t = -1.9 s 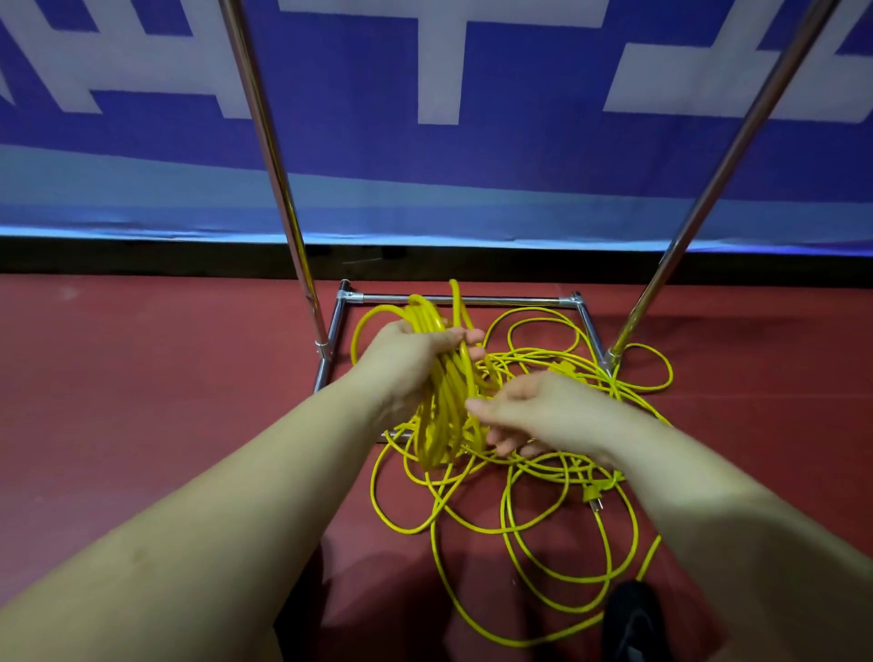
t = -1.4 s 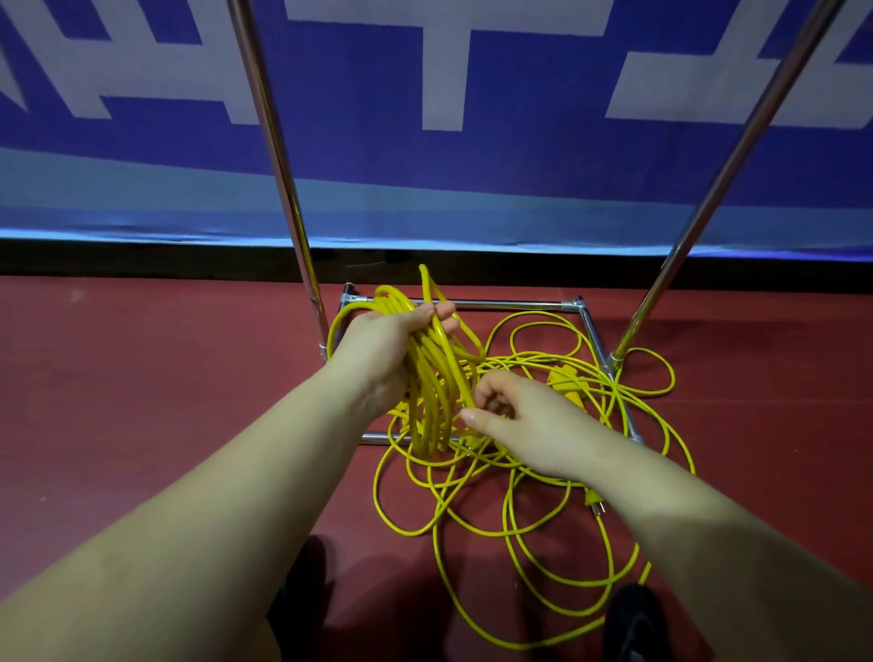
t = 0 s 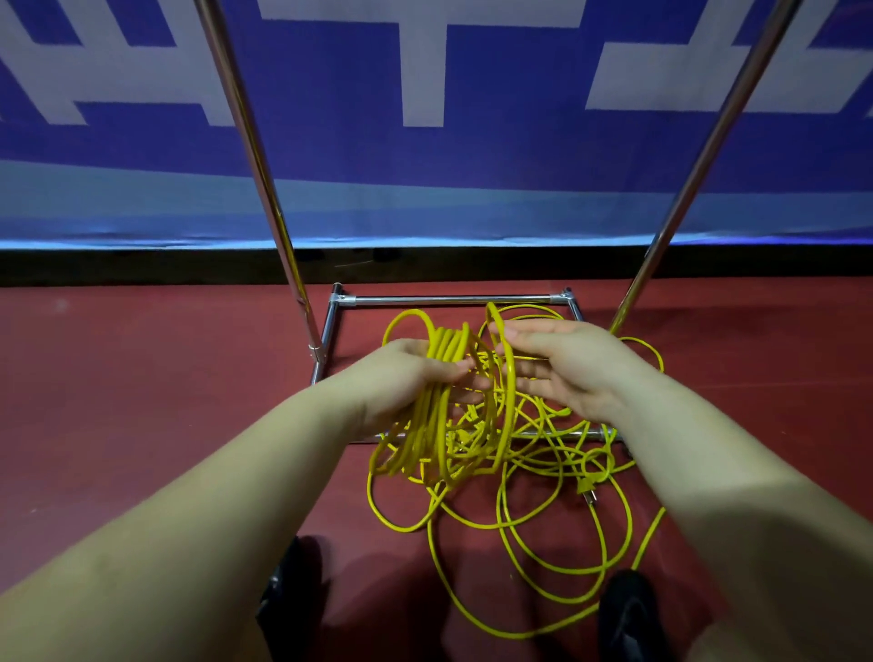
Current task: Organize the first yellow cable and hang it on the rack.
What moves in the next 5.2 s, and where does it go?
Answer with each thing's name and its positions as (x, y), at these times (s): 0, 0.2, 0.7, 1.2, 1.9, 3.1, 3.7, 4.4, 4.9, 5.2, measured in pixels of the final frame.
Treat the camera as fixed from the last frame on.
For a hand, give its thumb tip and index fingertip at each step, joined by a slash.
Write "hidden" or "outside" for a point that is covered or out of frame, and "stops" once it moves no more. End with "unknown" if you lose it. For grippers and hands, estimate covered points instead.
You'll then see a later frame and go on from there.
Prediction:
yellow extension cable: (439, 407) (451, 410) (435, 399) (392, 370) (421, 376) (389, 364) (419, 392) (436, 402) (385, 369) (379, 366)
left hand: (474, 367)/(482, 369) (487, 378)/(501, 375) (452, 327)/(463, 347) (354, 260)/(365, 284) (451, 329)/(454, 328) (379, 286)/(395, 293) (448, 329)/(457, 343) (471, 348)/(476, 351) (373, 288)/(381, 289) (357, 280)/(363, 284)
right hand: (497, 334)/(483, 327) (490, 333)/(486, 321) (452, 401)/(469, 420) (503, 420)/(508, 421) (528, 307)/(527, 318) (485, 453)/(475, 458) (511, 340)/(507, 335) (499, 307)/(480, 341) (470, 452)/(472, 444) (484, 450)/(481, 448)

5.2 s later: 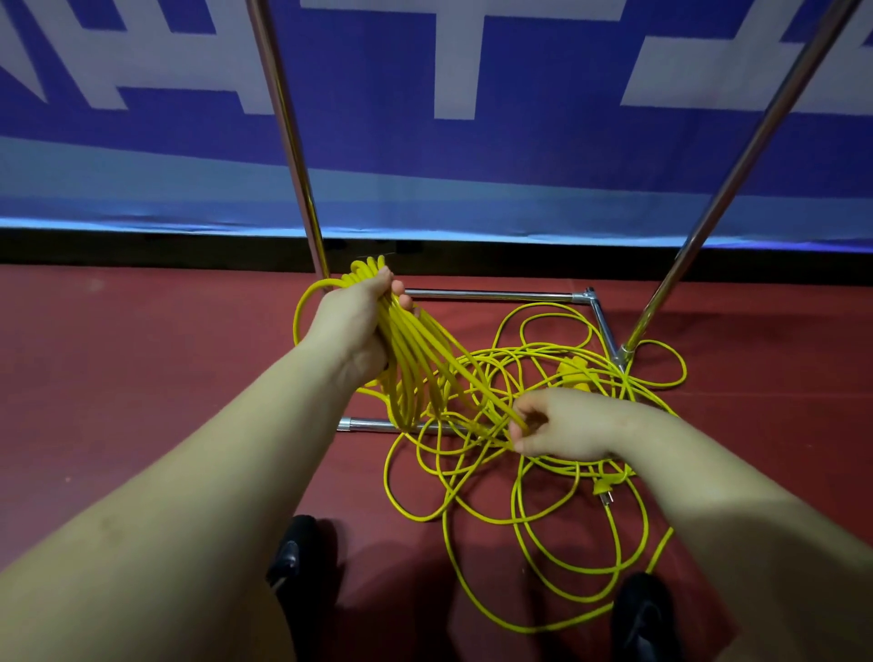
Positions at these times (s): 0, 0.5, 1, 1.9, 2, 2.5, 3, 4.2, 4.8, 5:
yellow extension cable: (409, 355) (394, 337) (480, 386) (398, 331) (386, 331) (423, 367) (453, 389) (418, 345) (464, 375) (451, 368)
left hand: (392, 269)/(398, 273) (415, 277)/(413, 279) (509, 353)/(515, 344) (383, 256)/(394, 255) (370, 255)/(380, 256) (443, 300)/(454, 309) (482, 290)/(489, 337) (448, 285)/(455, 291) (491, 333)/(497, 334) (463, 304)/(475, 310)
right hand: (509, 444)/(506, 442) (549, 326)/(543, 337) (571, 296)/(559, 306) (535, 415)/(527, 411) (536, 388)/(535, 373) (557, 313)/(553, 308) (506, 336)/(481, 309) (569, 306)/(560, 309) (558, 274)/(537, 298) (477, 384)/(500, 390)

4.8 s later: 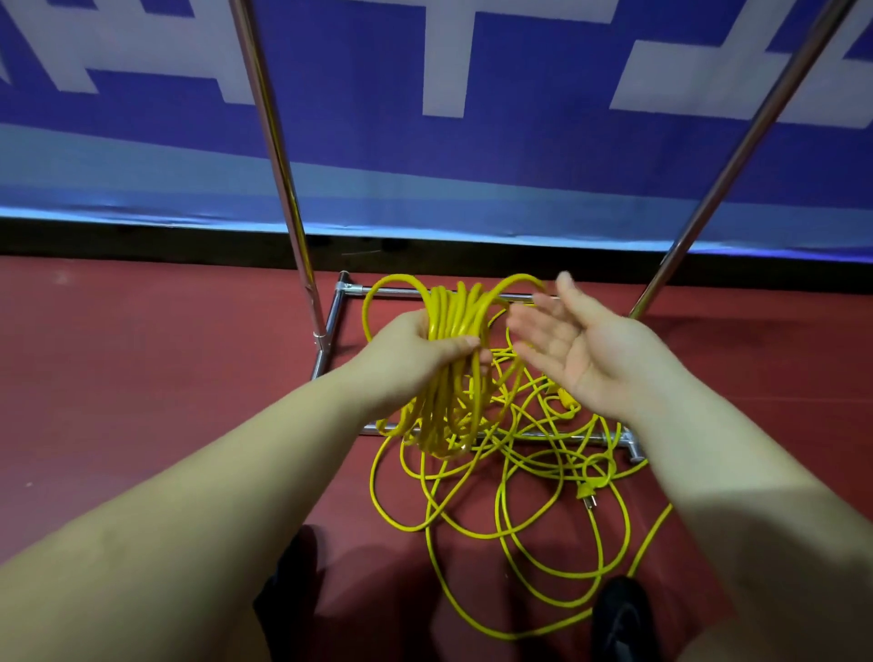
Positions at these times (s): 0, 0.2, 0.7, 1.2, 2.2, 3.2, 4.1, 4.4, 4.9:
yellow extension cable: (450, 382) (436, 375) (399, 351) (380, 384) (446, 383) (369, 335) (441, 371) (419, 362) (381, 366)
left hand: (478, 339)/(484, 341) (450, 309)/(462, 315) (387, 272)/(401, 272) (395, 297)/(404, 298) (460, 307)/(483, 324) (392, 277)/(400, 276) (466, 315)/(477, 318) (421, 283)/(434, 282) (395, 280)/(402, 284)
right hand: (548, 280)/(526, 304) (463, 392)/(487, 398) (500, 455)/(510, 454) (539, 338)/(530, 335) (484, 333)/(469, 330) (551, 332)/(546, 333) (464, 387)/(488, 384) (466, 437)/(485, 449) (540, 327)/(538, 332)

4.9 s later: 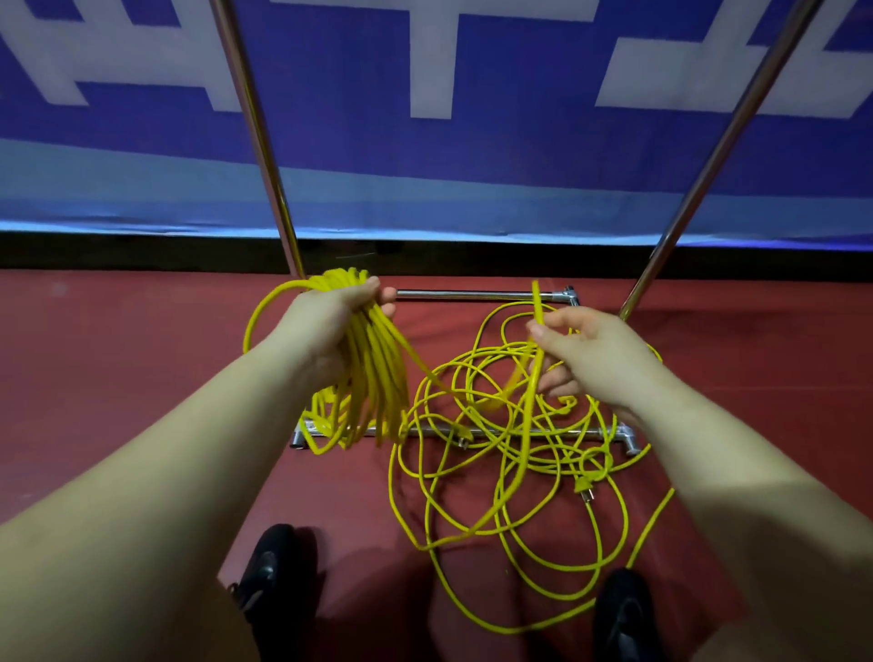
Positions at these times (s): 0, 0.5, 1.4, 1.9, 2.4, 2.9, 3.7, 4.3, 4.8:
yellow extension cable: (371, 366) (425, 388) (382, 351) (396, 340) (456, 387) (413, 362) (418, 378) (465, 394) (457, 400)
left hand: (382, 280)/(389, 284) (457, 315)/(461, 332) (359, 261)/(364, 263) (425, 305)/(424, 305) (489, 361)/(492, 352) (408, 285)/(421, 288) (446, 323)/(448, 333) (516, 336)/(507, 356) (485, 330)/(492, 342)
right hand: (526, 323)/(525, 328) (509, 322)/(493, 293) (498, 446)/(501, 447) (532, 308)/(527, 318) (543, 290)/(533, 308) (441, 410)/(470, 426) (531, 315)/(524, 314) (503, 309)/(500, 306) (499, 299)/(495, 326)

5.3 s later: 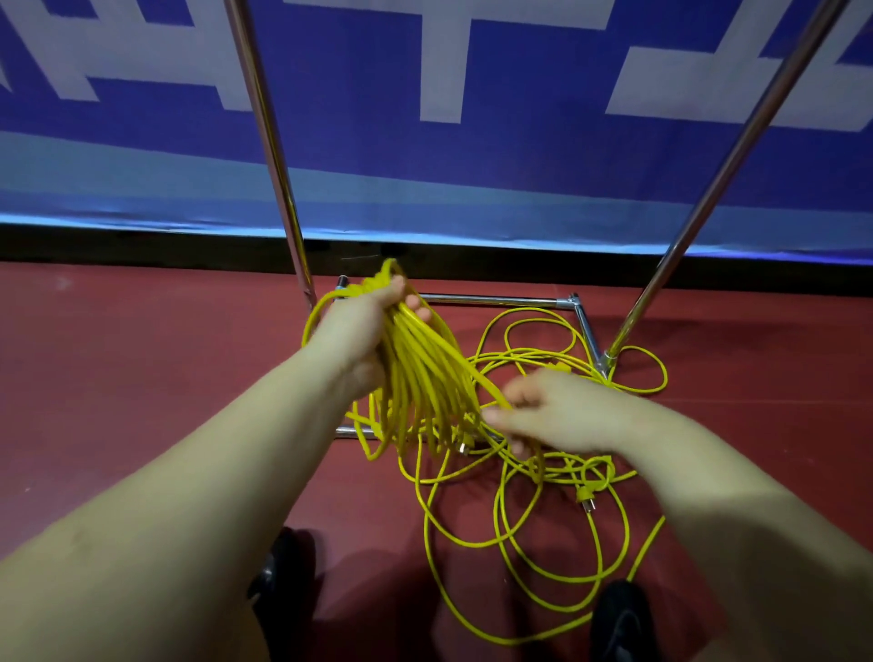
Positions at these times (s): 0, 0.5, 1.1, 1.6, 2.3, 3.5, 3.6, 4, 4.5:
yellow extension cable: (416, 371) (362, 351) (467, 387) (468, 393) (397, 348) (463, 401) (460, 399) (416, 369) (422, 374)
left hand: (406, 278)/(415, 286) (380, 285)/(382, 290) (493, 360)/(492, 347) (492, 366)/(496, 361) (391, 276)/(405, 278) (498, 358)/(511, 356) (493, 349)/(503, 350) (427, 280)/(432, 297) (432, 289)/(444, 303)
right hand: (476, 415)/(503, 438) (543, 359)/(542, 367) (550, 308)/(540, 313) (558, 276)/(542, 296) (502, 429)/(499, 423) (506, 316)/(508, 296) (503, 314)/(498, 304) (474, 395)/(489, 402) (443, 387)/(457, 382)

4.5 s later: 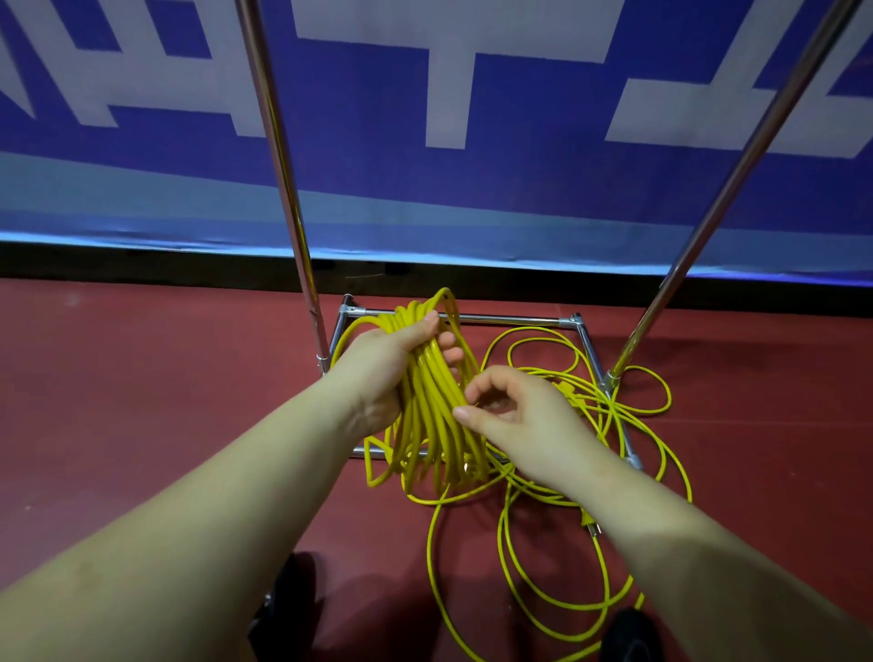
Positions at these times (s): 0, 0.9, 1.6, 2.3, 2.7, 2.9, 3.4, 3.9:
yellow extension cable: (430, 396) (382, 367) (449, 397) (411, 382) (399, 373) (385, 369) (452, 411) (467, 417)
left hand: (439, 313)/(451, 326) (411, 313)/(421, 320) (475, 348)/(482, 354) (420, 308)/(430, 316) (393, 297)/(400, 297) (379, 293)/(389, 298) (481, 357)/(483, 368) (518, 375)/(493, 369)
right hand: (450, 409)/(464, 404) (563, 344)/(556, 356) (473, 394)/(488, 406) (440, 431)/(462, 413) (484, 507)/(484, 494) (505, 430)/(499, 409) (524, 370)/(505, 348) (501, 357)/(483, 333)

